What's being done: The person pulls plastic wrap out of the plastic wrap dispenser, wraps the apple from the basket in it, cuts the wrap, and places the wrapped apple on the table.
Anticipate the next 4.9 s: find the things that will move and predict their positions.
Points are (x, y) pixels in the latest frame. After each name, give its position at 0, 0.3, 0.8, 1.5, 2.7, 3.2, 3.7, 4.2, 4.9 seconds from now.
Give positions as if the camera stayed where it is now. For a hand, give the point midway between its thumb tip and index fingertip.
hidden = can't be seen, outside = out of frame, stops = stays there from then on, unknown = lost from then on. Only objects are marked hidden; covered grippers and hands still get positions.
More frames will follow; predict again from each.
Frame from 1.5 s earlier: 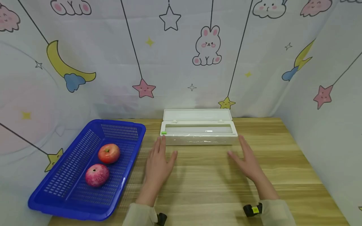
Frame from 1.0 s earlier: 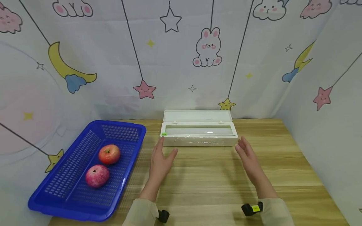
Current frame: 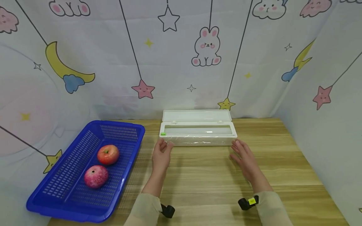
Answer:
clear plastic wrap sheet: (198, 139) (198, 139) (198, 139) (198, 139) (198, 135) (198, 130) (199, 127) (199, 123) (200, 116)
left hand: (165, 140) (165, 140) (166, 140) (167, 138) (167, 135) (167, 127) (166, 122) (164, 114) (160, 103)
right hand: (233, 140) (231, 139) (229, 139) (223, 139) (222, 134) (223, 125) (225, 120) (228, 113) (234, 103)

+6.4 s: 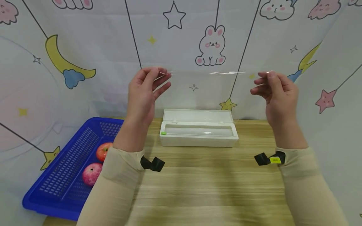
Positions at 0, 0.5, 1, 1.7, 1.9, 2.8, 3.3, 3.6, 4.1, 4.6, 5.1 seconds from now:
clear plastic wrap sheet: (206, 100) (208, 95) (209, 108) (213, 134) (210, 148) (206, 174) (203, 177) (202, 180) (202, 182) (200, 182) (201, 179)
left hand: (157, 71) (157, 64) (154, 86) (153, 132) (155, 157) (164, 210) (163, 219) (161, 220) (164, 216) (168, 209) (172, 188)
right hand: (259, 75) (264, 69) (272, 95) (279, 142) (277, 158) (257, 203) (241, 217) (239, 221) (238, 222) (227, 201) (218, 183)

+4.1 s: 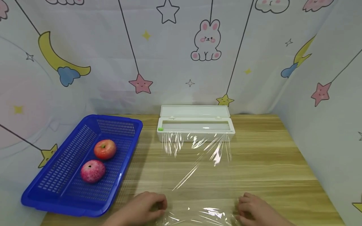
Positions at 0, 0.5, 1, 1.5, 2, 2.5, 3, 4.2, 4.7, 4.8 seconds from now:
red-orange apple: (105, 149) (105, 149) (105, 149) (105, 149) (105, 149) (105, 149) (105, 149) (102, 144) (104, 128) (108, 128)
left hand: (162, 210) (165, 203) (170, 183) (157, 158) (124, 139) (108, 139) (103, 144) (103, 145) (108, 131) (112, 130)
right hand: (234, 215) (223, 195) (214, 177) (211, 165) (210, 161) (207, 163) stops

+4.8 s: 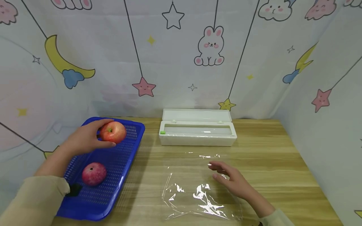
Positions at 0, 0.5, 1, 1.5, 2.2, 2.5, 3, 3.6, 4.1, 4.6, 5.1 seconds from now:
red-orange apple: (113, 132) (140, 137) (165, 150) (180, 161) (195, 167) (198, 168) (201, 165) (202, 167) (200, 166) (198, 168) (198, 169)
left hand: (114, 133) (140, 137) (163, 149) (177, 160) (192, 166) (195, 165) (197, 162) (196, 166) (195, 166) stops
right hand: (208, 168) (206, 165) (204, 164) (203, 162) (198, 161) (197, 162) (201, 160) (203, 162) (202, 163) stops

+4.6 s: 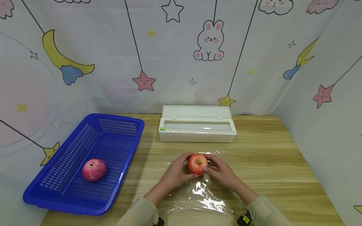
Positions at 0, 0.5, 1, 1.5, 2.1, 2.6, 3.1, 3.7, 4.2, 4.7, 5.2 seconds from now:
clear plastic wrap sheet: (200, 178) (200, 178) (200, 178) (200, 178) (200, 178) (201, 177) (200, 176) (199, 166) (199, 161) stops
left hand: (193, 164) (193, 165) (192, 165) (182, 173) (173, 206) (170, 209) (170, 204) (171, 184) (171, 164) (172, 156) (172, 154)
right hand: (199, 161) (200, 161) (199, 161) (207, 169) (209, 196) (213, 213) (216, 208) (218, 184) (218, 165) (215, 156) (215, 155)

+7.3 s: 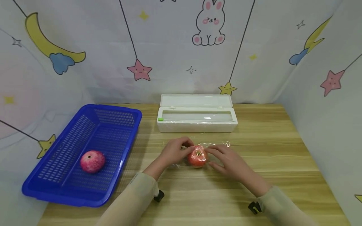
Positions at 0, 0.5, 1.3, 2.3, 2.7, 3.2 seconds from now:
clear plastic wrap sheet: (199, 151) (199, 151) (198, 150) (199, 146) stops
left hand: (191, 147) (189, 142) (194, 157) (194, 151) (195, 148) (196, 148)
right hand: (204, 156) (200, 155) (200, 155) (200, 151) stops

